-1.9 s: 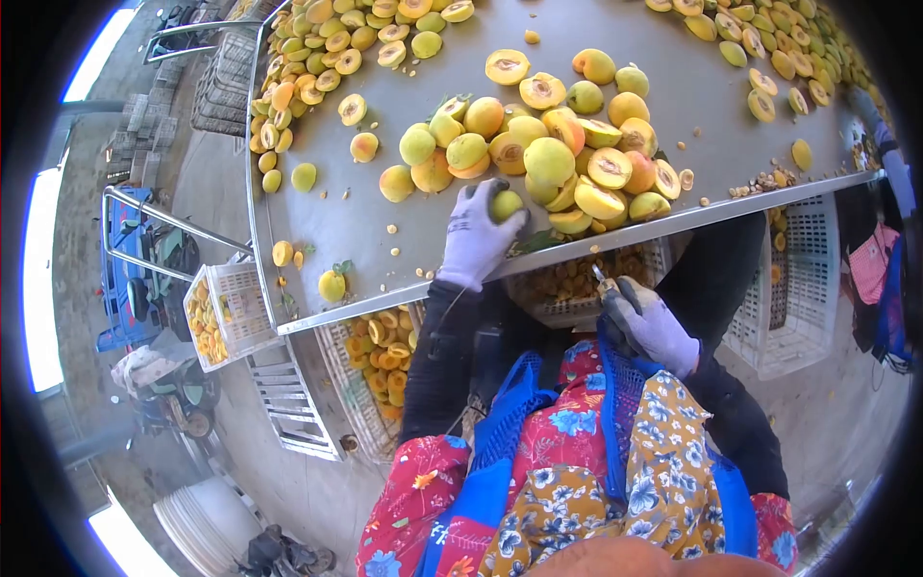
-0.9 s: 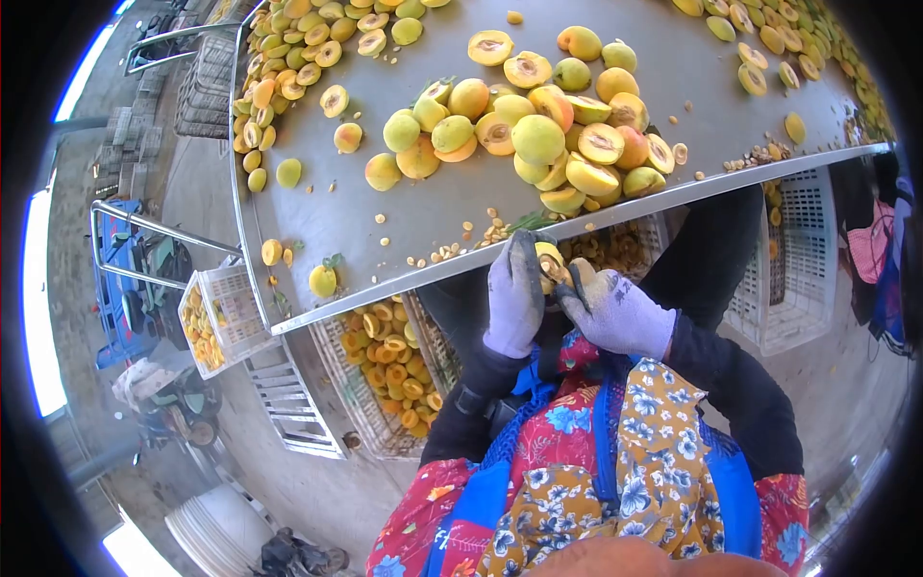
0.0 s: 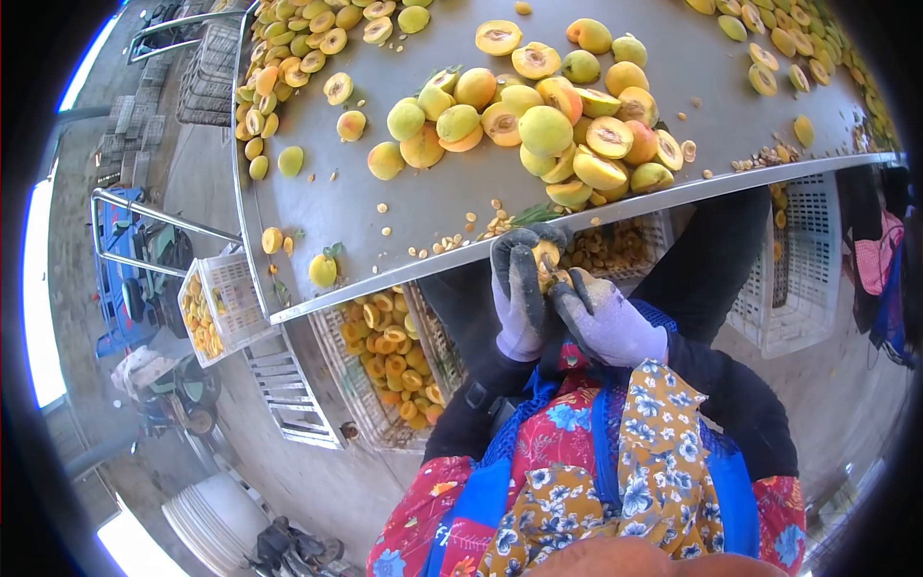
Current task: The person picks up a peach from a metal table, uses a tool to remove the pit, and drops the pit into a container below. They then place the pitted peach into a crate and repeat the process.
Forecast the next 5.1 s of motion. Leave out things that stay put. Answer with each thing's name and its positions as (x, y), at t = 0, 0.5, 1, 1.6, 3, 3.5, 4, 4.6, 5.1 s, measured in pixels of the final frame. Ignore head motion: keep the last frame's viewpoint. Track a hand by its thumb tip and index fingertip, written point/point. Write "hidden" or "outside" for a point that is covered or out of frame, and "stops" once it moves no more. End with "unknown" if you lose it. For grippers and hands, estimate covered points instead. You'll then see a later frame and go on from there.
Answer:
metal pitting tool: (558, 274) (561, 284) (564, 296) (569, 293) (576, 250) (549, 242) (566, 261) (560, 268) (561, 270)
green-yellow peach half: (545, 260) (550, 262) (554, 264) (566, 268) hidden hidden hidden hidden hidden
orange peach half: (421, 147) (421, 147) (421, 147) (421, 147) (428, 174) (515, 257) (530, 254) (542, 256) (554, 252)
left hand: (532, 257)/(540, 240) (546, 257)/(536, 238) (538, 255)/(547, 244) (544, 256)/(573, 251) (423, 162)/(425, 144) (475, 228)/(514, 220) (491, 235)/(522, 223) (518, 240)/(523, 228) (535, 234)/(536, 225)
right hand: (554, 301)/(554, 295) (570, 302)/(576, 315) (568, 277)/(569, 312) (574, 282)/(571, 316) (587, 275)/(586, 258) (550, 274)/(563, 244) (565, 295)/(584, 261) (567, 308)/(565, 290) (562, 274)/(571, 306)

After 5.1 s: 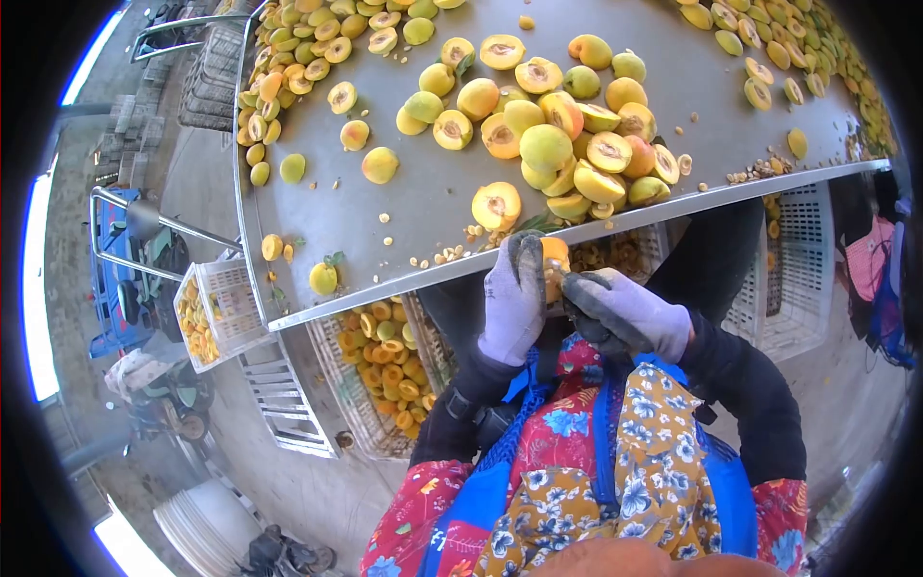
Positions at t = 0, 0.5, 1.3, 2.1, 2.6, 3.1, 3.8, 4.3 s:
metal pitting tool: (561, 280) (578, 290) (594, 282) (558, 259) (556, 272) (565, 277) (576, 282) (586, 283)
orange peach half: (554, 263) (574, 270) (473, 294) hidden hidden hidden hidden hidden
yellow-orange peach half: (496, 206) (496, 206) (496, 206) (515, 234) (540, 261) (550, 261) (568, 267) (565, 255)
left hand: (536, 245)/(537, 236) (556, 245)/(562, 241) (446, 289)/(450, 268) (505, 219)/(518, 207) (518, 247)/(525, 235) (534, 249)/(531, 232) (566, 255)/(559, 240) (547, 254)/(557, 222)
right hand: (563, 283)/(570, 314) (585, 277)/(587, 311) (603, 283)/(600, 307) (563, 287)/(580, 265) (557, 307)/(570, 289) (562, 305)/(569, 297) (574, 291)/(584, 316) (597, 265)/(594, 305)

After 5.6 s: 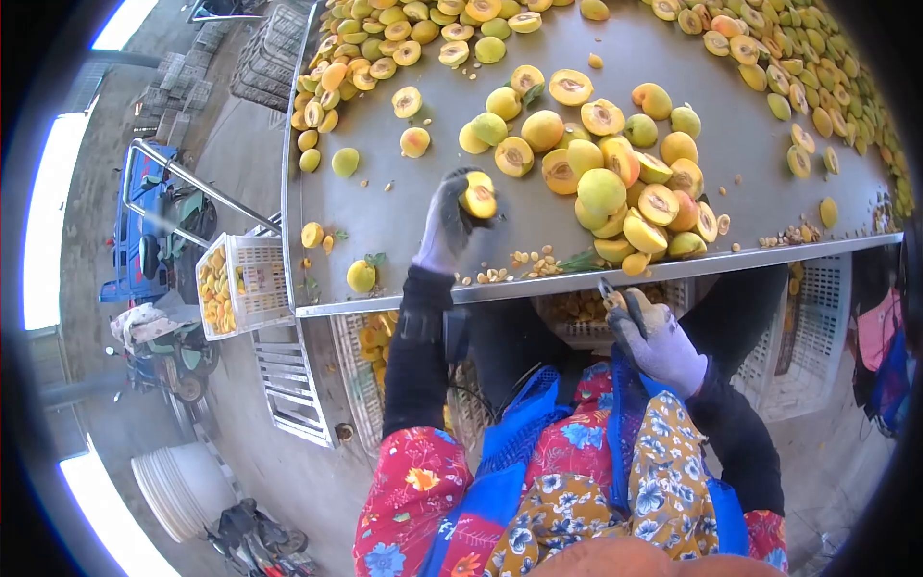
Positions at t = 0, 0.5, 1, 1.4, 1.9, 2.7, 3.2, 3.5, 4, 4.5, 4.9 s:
metal pitting tool: (610, 296) (580, 301) (581, 304) (584, 314) (589, 318) (609, 330) (631, 331) (628, 317) (623, 295) (594, 310) (592, 321)
yellow blushed peach half: (477, 195) (564, 292) (568, 299) (575, 310) (589, 310) (608, 314) (556, 309) hidden hidden hidden hidden
yellow peach half: (513, 156) (513, 156) (513, 156) (513, 156) (513, 156) (513, 156) (513, 156) (513, 156) (536, 206) (577, 302) (586, 298)
left hand: (457, 186)/(476, 174) (527, 263)/(561, 257) (543, 278)/(561, 266) (549, 283)/(565, 274) (567, 296)/(571, 273) (578, 292)/(601, 274) (514, 274)/(551, 271) (429, 303)/(402, 286) (551, 201)/(537, 186) (557, 273)/(581, 272) (573, 290)/(576, 269)
right hand: (616, 321)/(619, 305) (581, 330)/(602, 305) (578, 328)/(576, 317) (582, 340)/(602, 318) (593, 324)/(592, 356) (616, 318)/(610, 354) (639, 334)/(631, 353) (631, 337)/(625, 350) (628, 321)/(638, 299) (595, 337)/(616, 311) (596, 326)/(592, 348)

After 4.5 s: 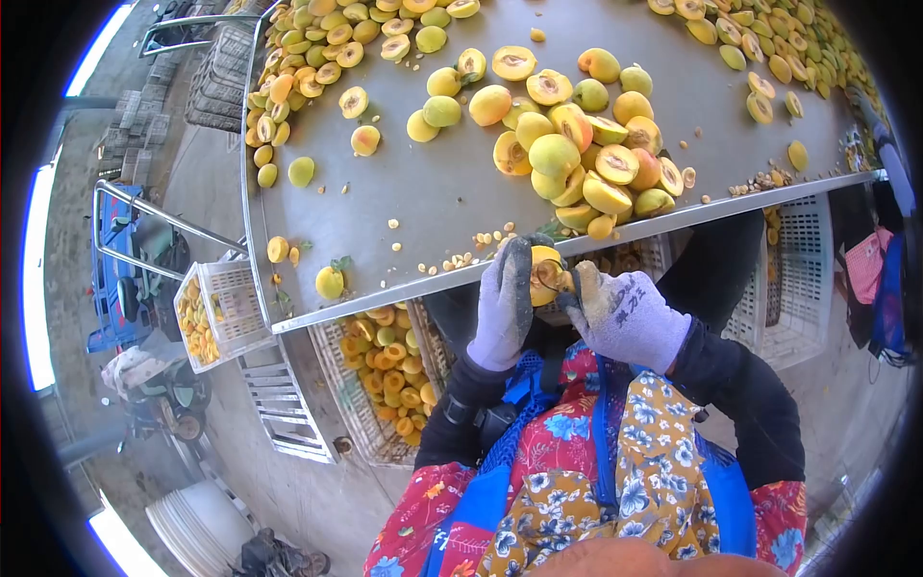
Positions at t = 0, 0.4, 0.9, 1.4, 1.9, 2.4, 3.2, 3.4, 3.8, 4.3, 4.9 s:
metal pitting tool: (562, 280) (560, 291) (576, 297) (579, 304) (572, 289) (564, 271) (565, 295) (570, 298) (582, 304) (576, 296) (605, 297)
yellow peach half: (542, 274) (550, 268) (566, 270) (561, 294) hidden hidden hidden hidden hidden hidden hidden
golden peach half: (512, 153) (512, 153) (512, 153) (512, 153) (512, 153) (514, 241) (557, 273) (557, 270) (572, 276) (574, 265) hidden
left hand: (516, 246)/(542, 243) (535, 261)/(536, 240) (542, 250)/(563, 248) (552, 254)/(574, 276) (468, 231)/(432, 211) (514, 241)/(512, 214) (537, 260)/(542, 248) (542, 260)/(541, 244) (551, 263)/(558, 248) (539, 245)/(565, 241) (402, 330)/(375, 319)
right hand: (568, 308)/(586, 278) (565, 295)/(565, 320) (577, 284)/(577, 326) (592, 331)/(603, 301) (605, 313)/(598, 313) (575, 296)/(589, 269) (566, 301)/(573, 316) (570, 295)/(578, 330) (588, 289)/(584, 325) (582, 287)/(577, 318) (612, 293)/(606, 316)

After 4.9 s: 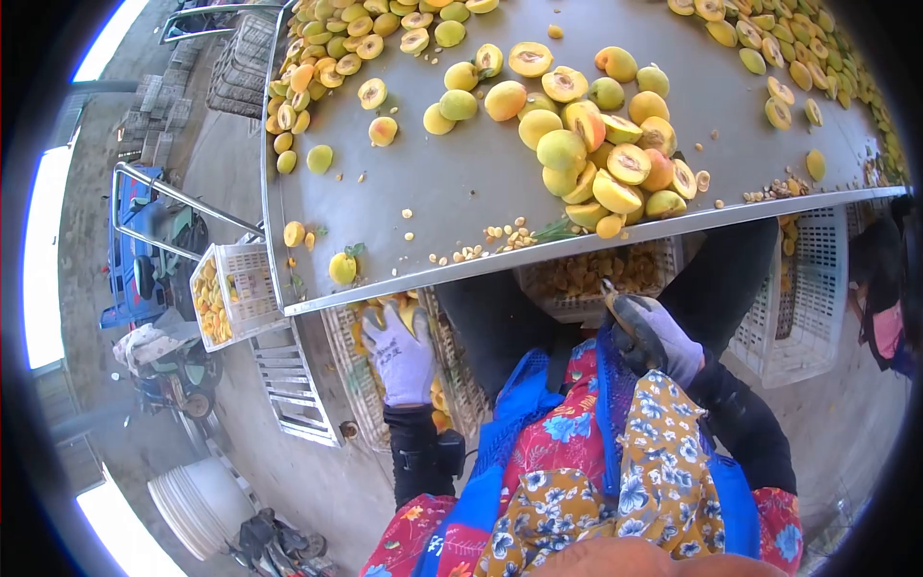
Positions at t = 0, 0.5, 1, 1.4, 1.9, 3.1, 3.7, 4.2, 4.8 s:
metal pitting tool: (610, 296) (627, 267) (577, 277) (574, 272) (579, 280) hidden (595, 291) (586, 289) (604, 319)
large green-yellow peach half: (561, 151) (546, 169) (558, 269) (554, 261) (562, 269) (586, 263) (579, 266) (575, 259) hidden
left hand: (410, 318)/(384, 305) (517, 154)/(536, 144) (526, 242)/(554, 234) (540, 263)/(540, 236) (531, 261)/(552, 239) (569, 247)/(572, 236) (563, 264)/(567, 236) (548, 262)/(557, 230) (572, 170)/(553, 145)
right hand: (618, 293)/(610, 316) (633, 293)/(639, 276) (580, 306)/(601, 284) (574, 310)/(572, 298) (577, 309)/(594, 292) (589, 284)/(593, 320) (600, 276)/(596, 308) (597, 275)/(581, 310) (614, 308)/(600, 326)

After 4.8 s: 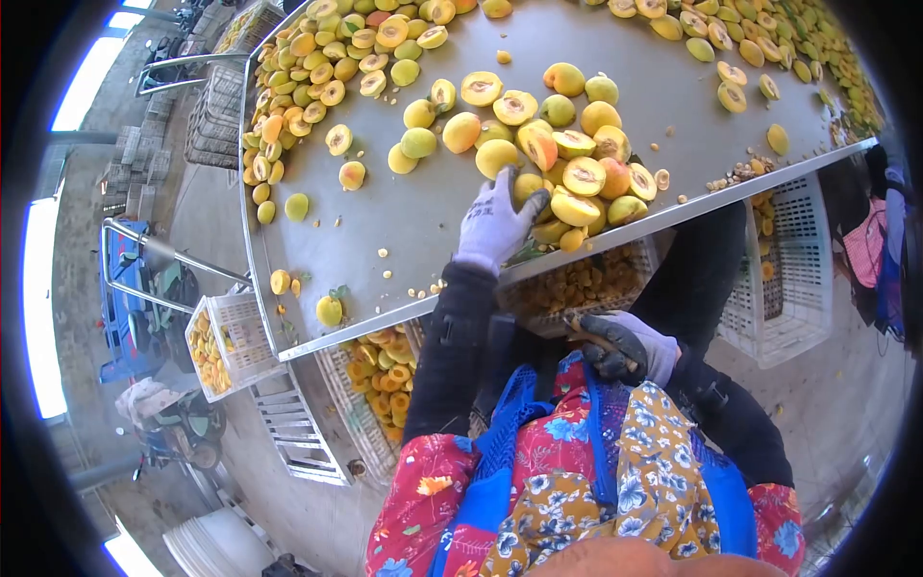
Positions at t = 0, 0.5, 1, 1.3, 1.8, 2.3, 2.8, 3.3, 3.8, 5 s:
metal pitting tool: (578, 330) (551, 285) (549, 303) (557, 308) (575, 315) (587, 319) (596, 290) (530, 292) (518, 306) (548, 309)
yellow-green peach half: (528, 189) (530, 279) (539, 288) (535, 280) (557, 293) hidden hidden hidden hidden hidden
round yellow peach half: (496, 159) (496, 159) (496, 159) (496, 159) (496, 159) (496, 159) (494, 161) (506, 287) (509, 289) (536, 284)
left hand: (529, 192)/(509, 170) (492, 254)/(530, 244) (515, 276)/(526, 264) (528, 285)/(519, 255) (539, 271)/(559, 273) (414, 345)/(387, 334) (509, 163)/(491, 141) (515, 294)/(483, 247) (486, 282)/(502, 263) (511, 277)/(525, 256)
right hand: (587, 318)/(576, 337) (558, 317)/(575, 291) (549, 335)/(559, 323) (564, 292)/(562, 329) (562, 313)/(572, 344) (582, 330)/(582, 317) (604, 306)/(606, 303) (536, 319)/(554, 287) (524, 317)/(529, 330) (554, 290)/(550, 325)

